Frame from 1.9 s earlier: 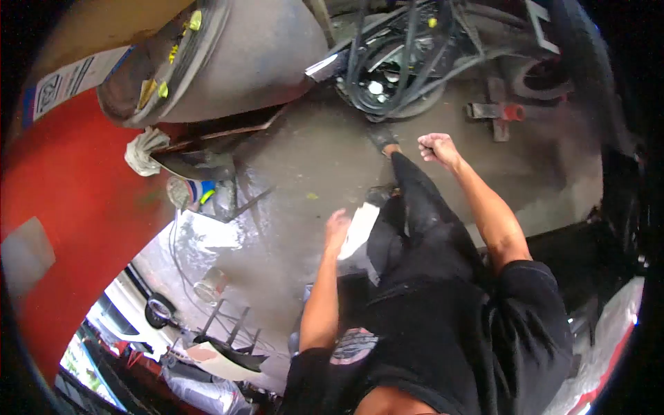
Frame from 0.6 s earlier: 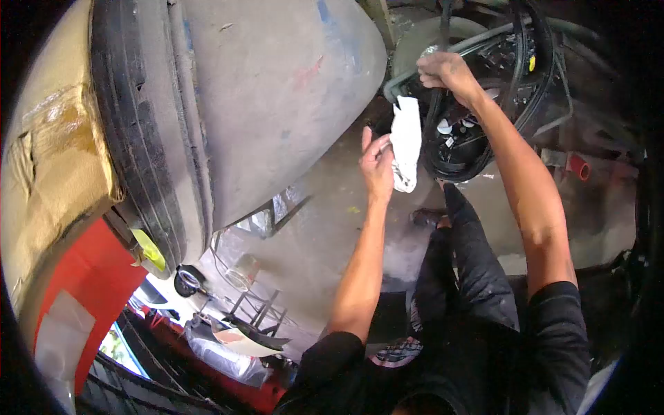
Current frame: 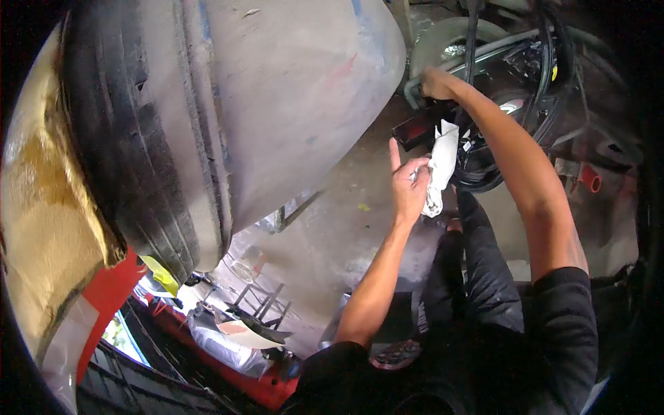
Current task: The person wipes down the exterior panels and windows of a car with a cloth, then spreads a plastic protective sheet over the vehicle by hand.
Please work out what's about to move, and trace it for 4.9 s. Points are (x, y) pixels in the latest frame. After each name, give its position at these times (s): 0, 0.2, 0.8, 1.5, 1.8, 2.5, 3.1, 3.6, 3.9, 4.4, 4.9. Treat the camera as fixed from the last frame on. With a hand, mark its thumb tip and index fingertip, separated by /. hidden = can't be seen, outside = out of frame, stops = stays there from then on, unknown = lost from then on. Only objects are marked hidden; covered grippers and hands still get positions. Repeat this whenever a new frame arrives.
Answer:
white wiping cloth: (441, 166) (440, 168) (412, 200) (324, 378) (300, 398) outside outside (299, 392) (281, 404) (318, 410) outside
left hand: (425, 168)/(428, 162) (425, 169)/(428, 163) (393, 196)/(401, 189) (301, 379)/(310, 371) (290, 394)/(290, 390) outside outside (320, 380)/(317, 376) (308, 400)/(303, 391) (308, 413)/(303, 405) outside/(295, 414)
right hand: (425, 87)/(429, 83) (425, 86)/(425, 80) (475, 199)/(467, 183) (346, 387)/(339, 373) (301, 409)/(293, 400) outside outside/(279, 407) outside/(255, 410) outside (306, 414)/(295, 407) outside

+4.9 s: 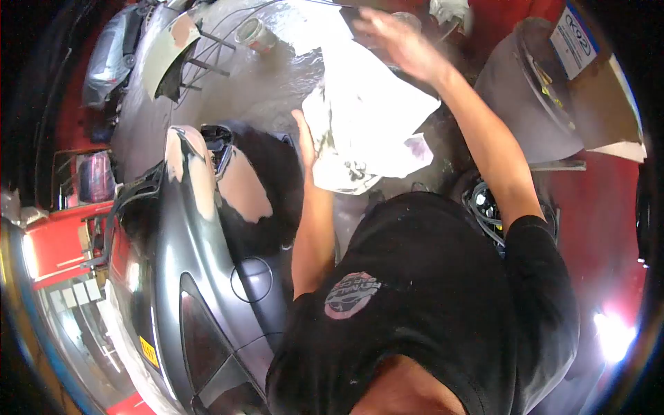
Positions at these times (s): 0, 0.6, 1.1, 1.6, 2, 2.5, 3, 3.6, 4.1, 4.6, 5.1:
white wiping cloth: (365, 119) (360, 95) (367, 120) (335, 116) (345, 135) (348, 138) (320, 160) (272, 189) (155, 289) (152, 358) (144, 218)
left hand: (291, 113)/(331, 92) (317, 117)/(321, 97) (314, 134)/(300, 112) (275, 129)/(279, 126) (277, 120)/(281, 115) (329, 163)/(359, 149) (316, 163)/(323, 152) (254, 205)/(270, 183) (150, 304)/(150, 299) (147, 346)/(151, 350) (154, 206)/(151, 200)
right hand: (379, 16)/(360, 22) (400, 60)/(378, 61) (388, 66)/(387, 57) (394, 73)/(389, 71) (374, 112)/(366, 102) (342, 117)/(334, 121) (359, 130)/(353, 106) (254, 162)/(257, 173) (249, 138)/(251, 138) (333, 123)/(340, 128) (301, 106)/(305, 107)

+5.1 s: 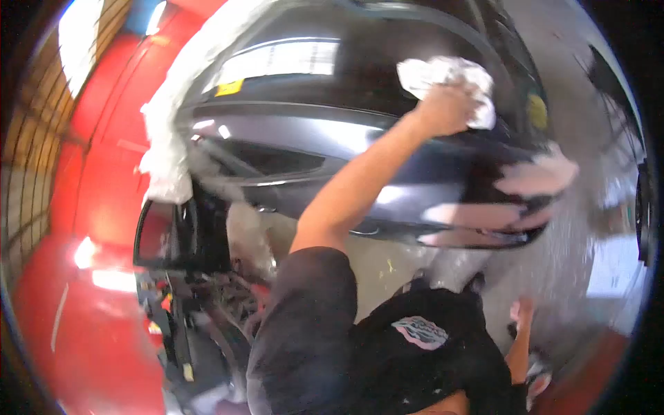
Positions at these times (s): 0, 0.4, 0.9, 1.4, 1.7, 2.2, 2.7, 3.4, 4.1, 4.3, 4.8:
white wiping cloth: (448, 85) (244, 91) (362, 88) (462, 59) (474, 29) (454, 79) (442, 7) (427, 3) (461, 100) (392, 82) (220, 83)
left hand: (466, 116)/(477, 107) (254, 98)/(256, 94) (372, 104)/(370, 95) (485, 76)/(486, 65) (489, 40)/(489, 36) (468, 94)/(469, 79) (455, 11)/(451, 5) (444, 10)/(444, 2) (464, 130)/(484, 125) (403, 109)/(413, 97) (226, 83)/(225, 78)
right hand: (522, 296)/(519, 302) (517, 301)/(516, 299) (501, 312)/(501, 308) (515, 327)/(508, 327) (520, 331)/(515, 329) (523, 321)/(519, 319) (505, 330)/(500, 334) (520, 326)/(513, 324) (507, 317)/(505, 322) (522, 309)/(520, 306) (531, 292)/(528, 290)

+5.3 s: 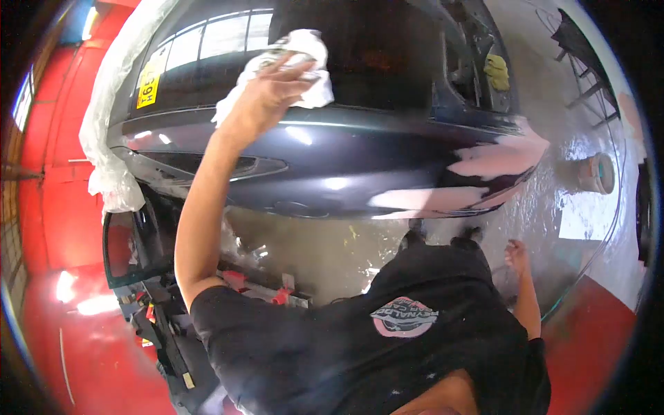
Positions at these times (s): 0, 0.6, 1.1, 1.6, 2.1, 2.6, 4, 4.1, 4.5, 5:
white wiping cloth: (282, 77) (515, 38) (417, 0) outside outside outside outside outside outside outside
left hand: (295, 97)/(315, 83) (513, 64)/(524, 46) (432, 4)/outside outside outside outside outside outside outside outside
right hand: (509, 244)/(508, 241) (565, 263)/(563, 266) (584, 206)/(581, 201) (594, 135)/(592, 137) (582, 104)/(581, 107) (541, 7)/(538, 6) outside stops

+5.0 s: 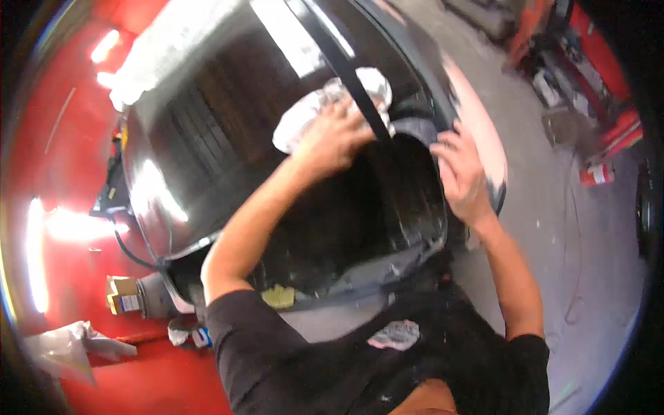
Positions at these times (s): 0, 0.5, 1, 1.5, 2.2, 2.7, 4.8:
white wiping cloth: (332, 108) (273, 161) (226, 190) (181, 225) (394, 78) (357, 32) outside
translucent plastic protective sheet: (166, 44) (166, 44) (166, 44) (166, 44) (166, 44) (166, 44) outside
left hand: (355, 142)/(383, 130) (293, 184)/(309, 175) (244, 190)/(241, 173) (192, 216)/(190, 204) (412, 80)/(404, 61) (374, 25)/(367, 20) outside
right hand: (447, 162)/(441, 150) (451, 162)/(444, 149) (449, 158)/(438, 147) (448, 159)/(435, 147) (574, 212)/(570, 204) (551, 138)/(546, 137) outside

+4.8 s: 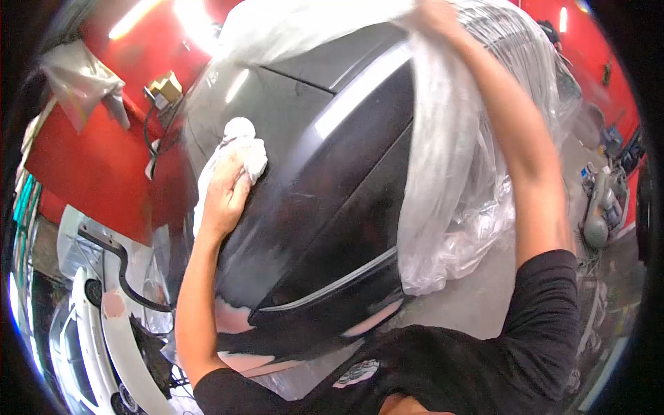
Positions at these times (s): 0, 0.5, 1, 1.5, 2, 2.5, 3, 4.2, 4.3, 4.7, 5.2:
white wiping cloth: (234, 161) (231, 163) (232, 159) (231, 159) (230, 161) (293, 100) (269, 198) (346, 181) (381, 130) (312, 143) (427, 20)
translucent plastic protective sheet: (456, 135) (483, 126) (447, 102) (475, 104) (494, 138) (483, 158) (481, 156) (459, 152) (457, 148) (461, 138) (484, 122)
left hand: (246, 178)/(250, 151) (246, 178)/(250, 150) (249, 175)/(249, 149) (249, 169)/(244, 146) (245, 171)/(243, 147) (303, 114)/(313, 90) (296, 218)/(311, 197) (374, 170)/(361, 145) (411, 125)/(402, 102) (342, 116)/(327, 107) (464, 21)/(457, 7)
right hand: (406, 15)/(410, 0) (462, 44)/outside (370, 7)/(354, 2) outside (489, 86)/(480, 62) (479, 102)/(480, 72) (481, 105)/(479, 81) stops

